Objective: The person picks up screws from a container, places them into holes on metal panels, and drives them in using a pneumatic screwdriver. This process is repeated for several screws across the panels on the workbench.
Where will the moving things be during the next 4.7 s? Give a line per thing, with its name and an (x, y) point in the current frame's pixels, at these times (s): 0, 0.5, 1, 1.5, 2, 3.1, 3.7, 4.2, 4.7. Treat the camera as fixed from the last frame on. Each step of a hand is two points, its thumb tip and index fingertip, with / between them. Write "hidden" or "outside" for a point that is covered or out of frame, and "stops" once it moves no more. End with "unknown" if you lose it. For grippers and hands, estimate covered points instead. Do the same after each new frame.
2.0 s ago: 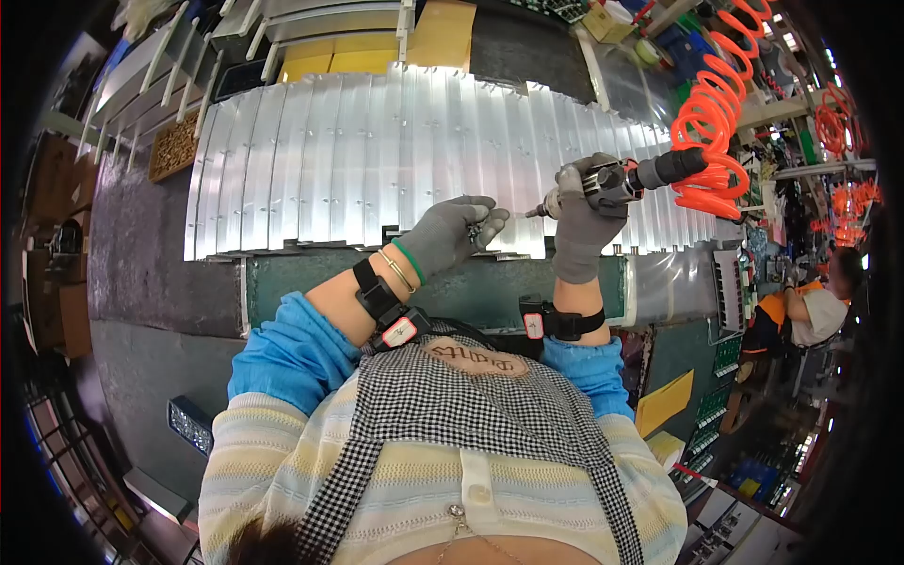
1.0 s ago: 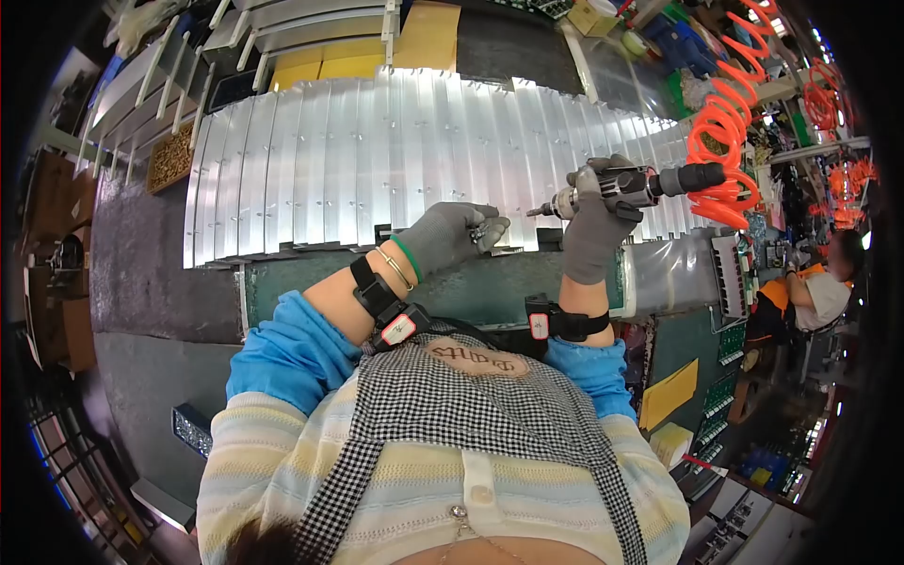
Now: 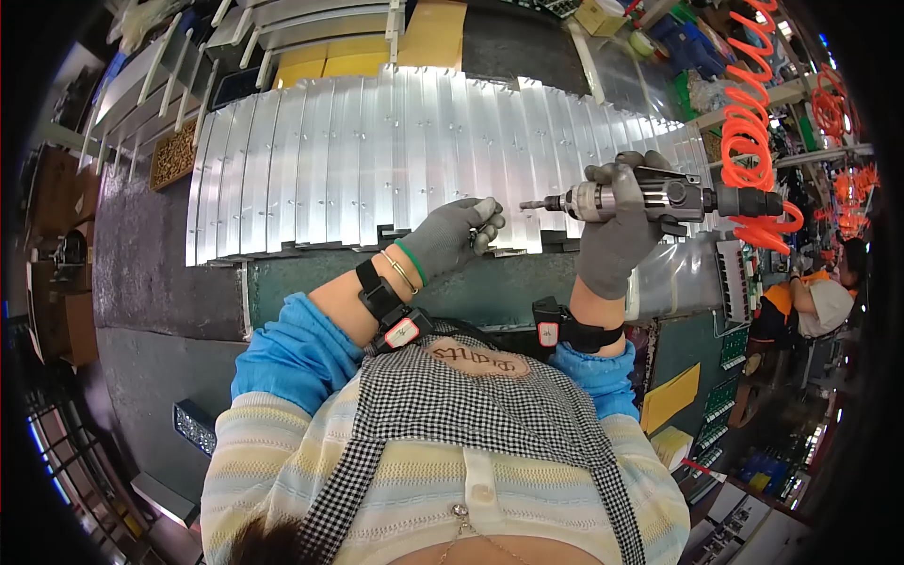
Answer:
pneumatic screwdriver: (643, 199) (648, 210) (646, 183) (633, 162) (668, 183) (668, 173) (706, 225) (677, 199) (648, 155)
handful of small silver screws: (477, 232) hidden hidden hidden hidden hidden hidden hidden (543, 236)
left hand: (487, 200)/(496, 212) (506, 201)/(508, 234) (493, 195)/(502, 200) (490, 197)/(496, 202) (516, 193)/(524, 203) (520, 192)/(528, 205) (556, 203)/(558, 217) (534, 203)/(539, 218) (545, 221)/(548, 213)
right hand: (624, 174)/(649, 151) (623, 186)/(642, 167) (614, 164)/(637, 149) (593, 151)/(615, 137) (649, 160)/(671, 143) (636, 159)/(653, 131) (671, 228)/(699, 173) (629, 193)/(640, 160) (612, 156)/(627, 130)

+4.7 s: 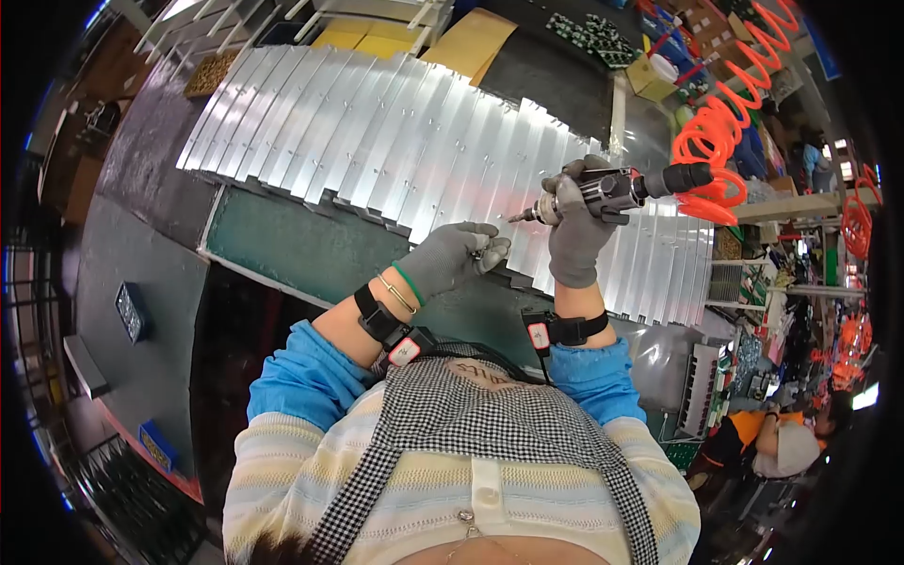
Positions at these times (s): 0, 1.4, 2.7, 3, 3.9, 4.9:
pneumatic screwdriver: (607, 194) (652, 213) (660, 227) (663, 232) (622, 216) (664, 251)
handful of small silver screws: (477, 254) hidden hidden hidden (504, 261) (523, 264)
left hand: (482, 238)/(494, 234) (511, 211)/(521, 228) (525, 222)/(526, 243) (529, 219)/(532, 241) (515, 239)/(521, 237) (538, 245)/(544, 255)
right hand: (563, 182)/(590, 160) (629, 193)/(648, 174) (638, 206)/(656, 185) (648, 211)/(663, 195) (573, 208)/(595, 190) (637, 229)/(660, 215)

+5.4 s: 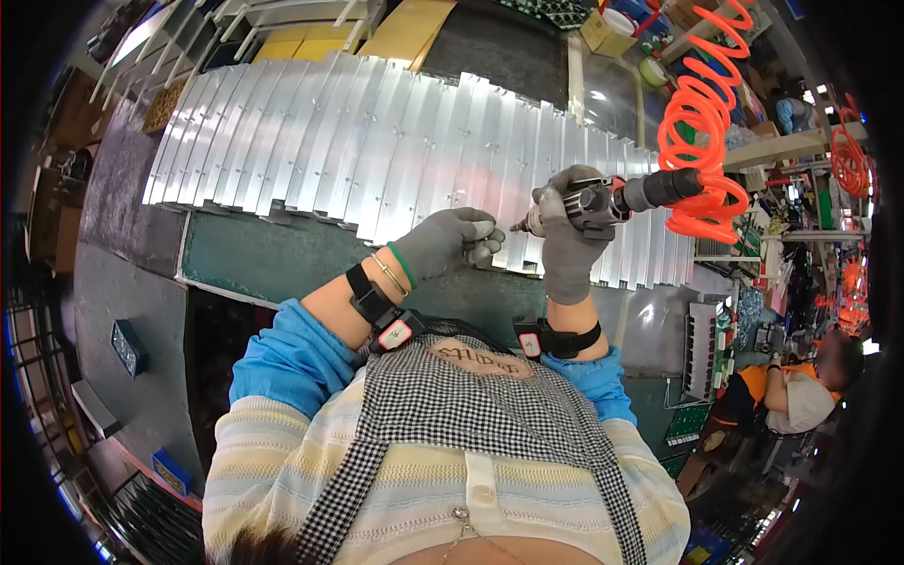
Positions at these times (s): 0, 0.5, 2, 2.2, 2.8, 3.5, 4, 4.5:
pneumatic screwdriver: (599, 202) (647, 212) (653, 229) (654, 241) (645, 216) (665, 217) (674, 237) (648, 229)
handful of small silver screws: (475, 247) hidden hidden hidden (507, 257) (507, 251) (511, 255) (515, 259)
left hand: (488, 223)/(495, 224) (495, 214)/(506, 226) (503, 218)/(511, 231) (509, 228)/(514, 243) (515, 242)/(522, 238) (521, 220)/(530, 230) (537, 225)/(540, 245) (534, 233)/(536, 240)
right hand: (544, 194)/(568, 173) (611, 190)/(633, 159) (626, 206)/(646, 180) (632, 216)/(654, 195) (609, 198)/(636, 181) (631, 196)/(654, 174) (656, 215)/(675, 195) (610, 213)/(634, 194)

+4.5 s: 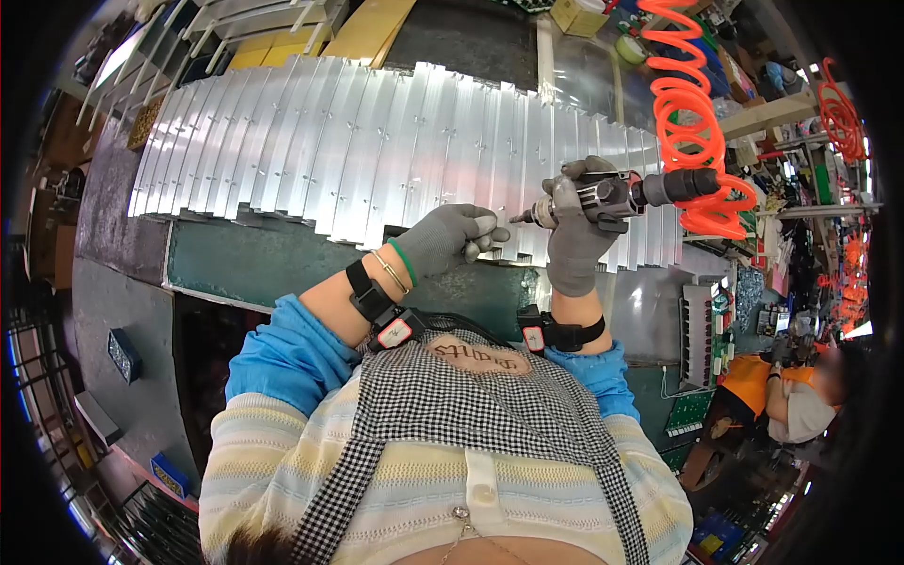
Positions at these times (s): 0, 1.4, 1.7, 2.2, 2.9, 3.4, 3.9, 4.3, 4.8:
pneumatic screwdriver: (607, 198) (636, 202) (628, 195) (652, 204) (643, 212) (630, 202) (661, 220) (662, 217) (656, 212)
handful of small silver screws: (473, 244) hidden (491, 245) (494, 244) (499, 243) (495, 243) hidden hidden hidden
left hand: (491, 216)/(496, 224) (503, 219)/(513, 224) (502, 219)/(512, 229) (504, 205)/(513, 217) (507, 221)/(520, 227) (512, 217)/(520, 226) (521, 206)/(523, 228) (515, 215)/(521, 227) (507, 240)/(522, 226)
right hand: (560, 184)/(588, 161) (594, 183)/(626, 166) (583, 177)/(610, 159) (620, 176)/(647, 155) (606, 194)/(634, 176) (584, 190)/(611, 170) (644, 194)/(664, 174) (639, 193)/(662, 178) (620, 191)/(649, 179)

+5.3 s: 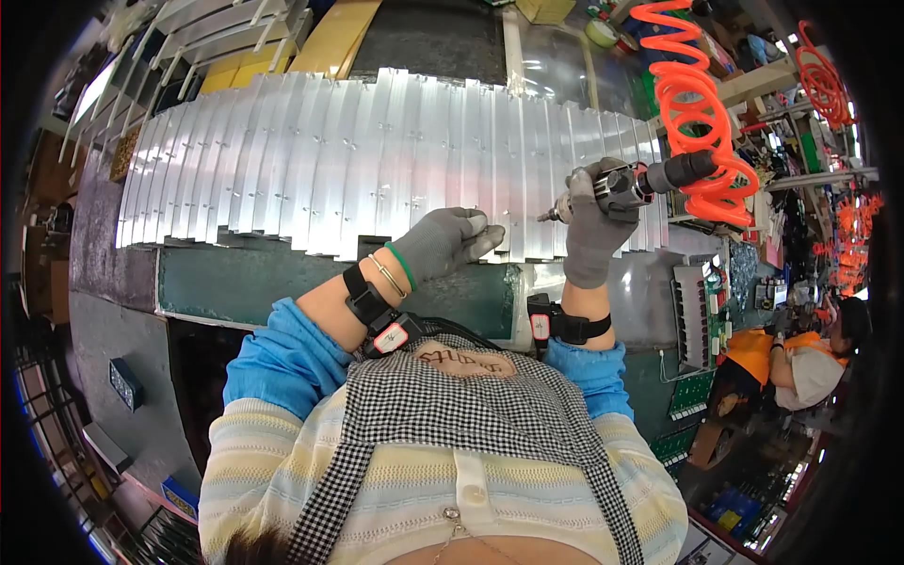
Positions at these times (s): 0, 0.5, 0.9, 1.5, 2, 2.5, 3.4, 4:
pneumatic screwdriver: (621, 188) (655, 206) (639, 202) (642, 205) (630, 193) (652, 217) (161, 294) (104, 301)
left hand: (481, 216)/(489, 225) (490, 193)/(502, 210) (484, 196)/(495, 225) (481, 202)/(491, 219) (480, 205)/(493, 217) (357, 243)/(386, 229) (113, 385)/(109, 387) (122, 386)/(117, 379)
right hand: (575, 177)/(601, 160) (639, 179)/(661, 156) (618, 176)/(634, 152) (609, 184)/(637, 171) (587, 180)/(612, 165) (606, 216)/(599, 194) (145, 280)/(148, 250) (95, 291)/(93, 265)

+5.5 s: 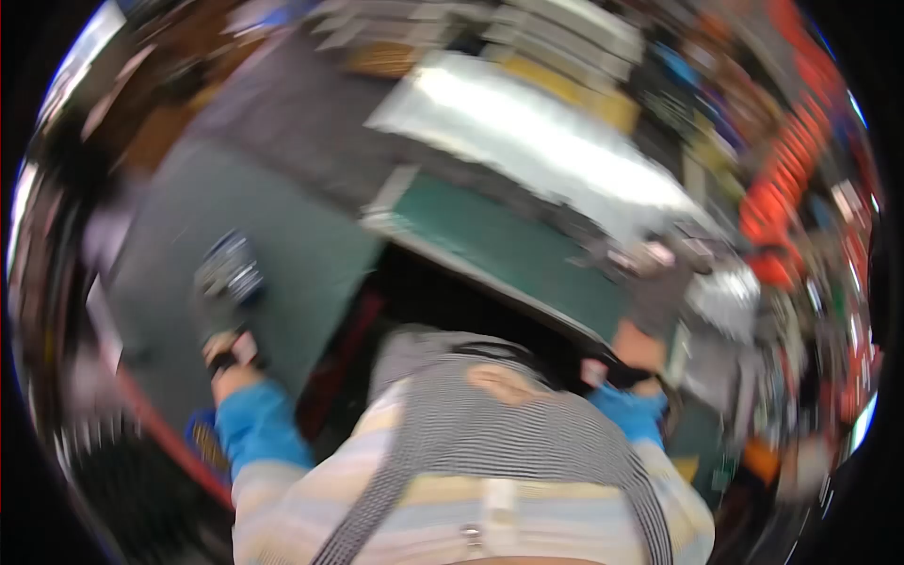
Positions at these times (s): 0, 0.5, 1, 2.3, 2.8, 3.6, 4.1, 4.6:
pneumatic screwdriver: (678, 257) (747, 327) (789, 356) (773, 296) (768, 292) (785, 306) (772, 302) (776, 302)
left hand: (226, 281)/(225, 267) (416, 203)/(428, 197) (693, 291)/(693, 292) (717, 288)/(716, 292) (719, 292)/(715, 295) (723, 295)/(722, 307) (720, 300)/(715, 303) (723, 293)/(719, 297)
right hand: (667, 231)/(670, 217) (737, 309)/(749, 303) (790, 342)/(794, 338) (761, 287)/(767, 278) (753, 286)/(760, 277) (780, 296)/(784, 288) (760, 292)/(766, 285) (762, 292)/(770, 284)

